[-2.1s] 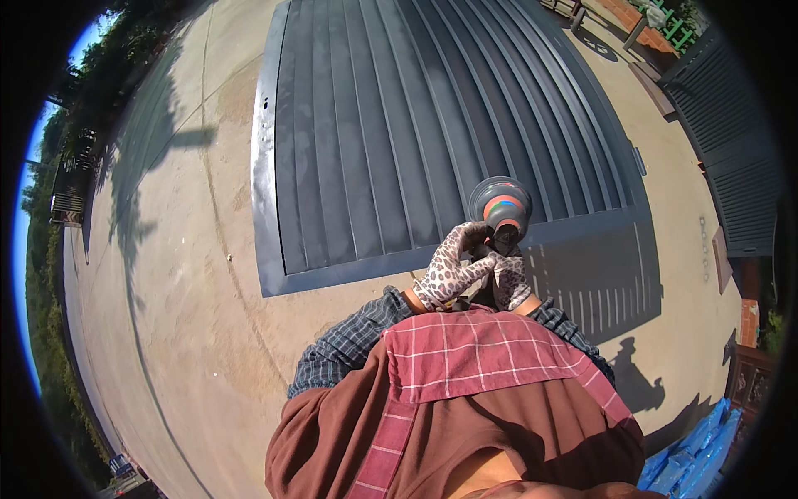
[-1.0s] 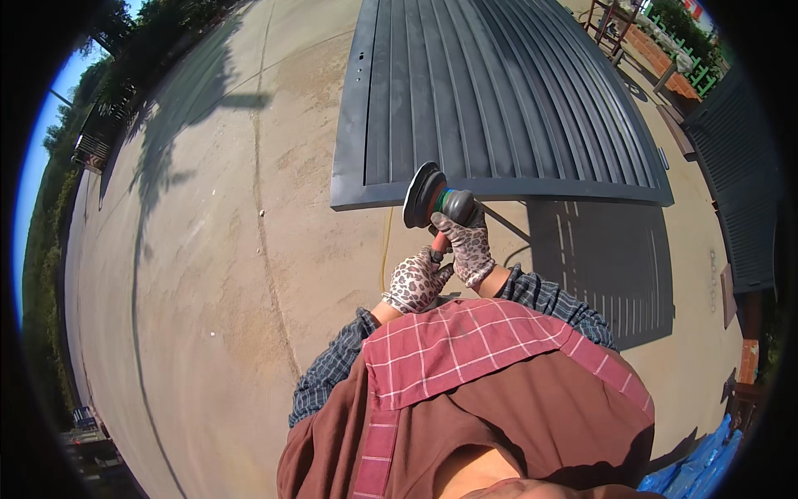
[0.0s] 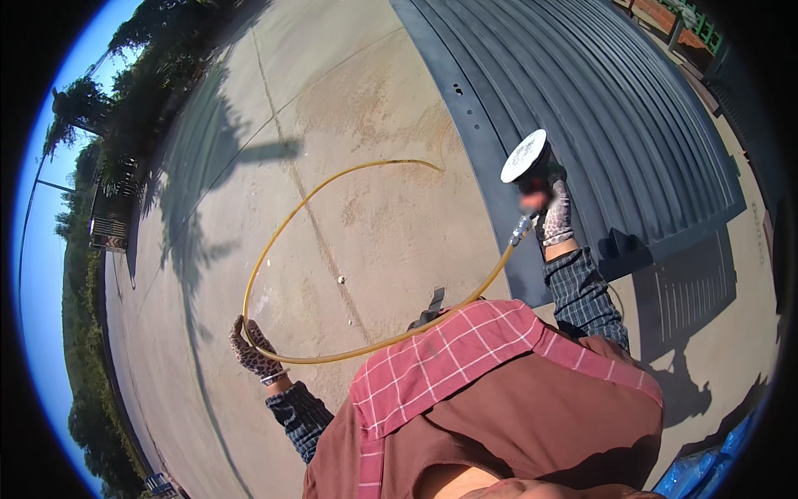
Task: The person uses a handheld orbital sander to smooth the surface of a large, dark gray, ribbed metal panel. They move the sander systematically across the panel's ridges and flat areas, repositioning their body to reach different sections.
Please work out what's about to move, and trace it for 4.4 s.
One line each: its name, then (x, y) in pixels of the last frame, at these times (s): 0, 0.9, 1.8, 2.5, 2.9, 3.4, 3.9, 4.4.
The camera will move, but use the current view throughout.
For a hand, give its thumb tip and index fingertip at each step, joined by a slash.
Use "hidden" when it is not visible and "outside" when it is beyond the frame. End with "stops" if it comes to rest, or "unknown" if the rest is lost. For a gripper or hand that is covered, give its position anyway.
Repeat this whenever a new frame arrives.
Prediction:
pneumatic orbital sander: (532, 168) (744, 313) (667, 461) (675, 461) (685, 440) (697, 410) (710, 365) (698, 410)
yellow air hose: (268, 353) (479, 345) outside outside outside outside outside outside
left hand: (245, 329)/(235, 326) (478, 161)/(493, 138) (575, 449)/(576, 444) (546, 451)/(553, 449) (551, 454)/(557, 451) (553, 458)/(560, 454) stops
right hand: (545, 174)/(533, 163) (752, 333)/(750, 314) (683, 456)/(685, 473) (682, 457)/(688, 450) (699, 428)/(709, 434) (710, 401)/(716, 403) (724, 354)/(734, 349) (710, 399)/(718, 399)

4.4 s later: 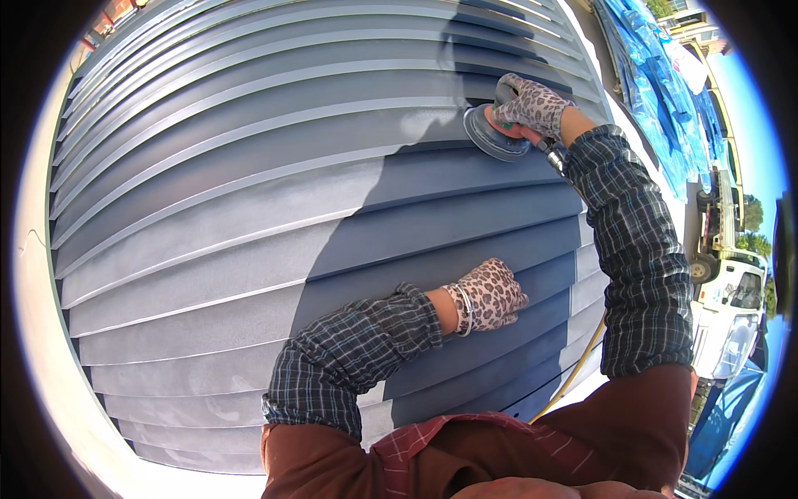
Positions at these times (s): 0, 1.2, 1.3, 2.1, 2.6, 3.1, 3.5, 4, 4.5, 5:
pneumatic orbital sander: (499, 126) (398, 133) (432, 127) (426, 128) (273, 162) (401, 135) (509, 129) (421, 131) (407, 133) (497, 129)
yellow air hose: (576, 369) (553, 365) (563, 364) (545, 402) hidden hidden hidden (542, 404) (535, 410) (538, 402)
left hand: (513, 318)/(509, 304) (515, 316)/(513, 305) (515, 314)/(513, 303) (186, 305)/(152, 301) (170, 308)/(145, 308) (168, 305)/(143, 305) unknown
right hand: (491, 115)/(494, 89) (389, 120)/(392, 101) (424, 118)/(425, 95) (419, 109)/(422, 97) (265, 151)/(263, 104) (391, 119)/(394, 97) (504, 110)/(507, 91) (393, 107)/(401, 96) (391, 126)/(397, 93) (490, 119)/(487, 90)

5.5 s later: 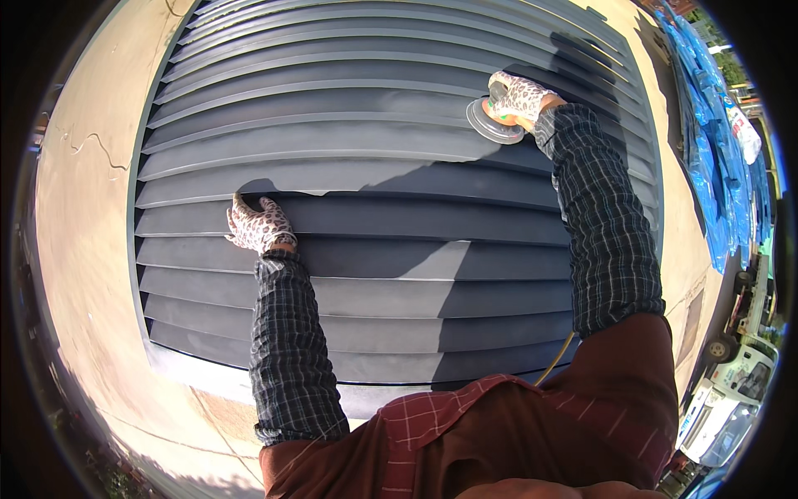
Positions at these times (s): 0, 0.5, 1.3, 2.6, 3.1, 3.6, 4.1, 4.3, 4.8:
pneumatic orbital sander: (496, 116) (426, 108) (553, 133) (423, 106) (531, 121) (453, 106) (374, 100) (354, 100) (444, 105)
yellow air hose: (557, 358) (537, 363) (588, 345) (539, 344) (581, 349) (533, 363) hidden hidden hidden
right hand: (486, 92)/(488, 90) (414, 95)/(421, 85) (554, 126)/(553, 105) (411, 90)/(423, 80) (528, 110)/(529, 97) (449, 87)/(461, 77) (361, 93)/(370, 70) (339, 92)/(354, 63) (430, 90)/(450, 72)

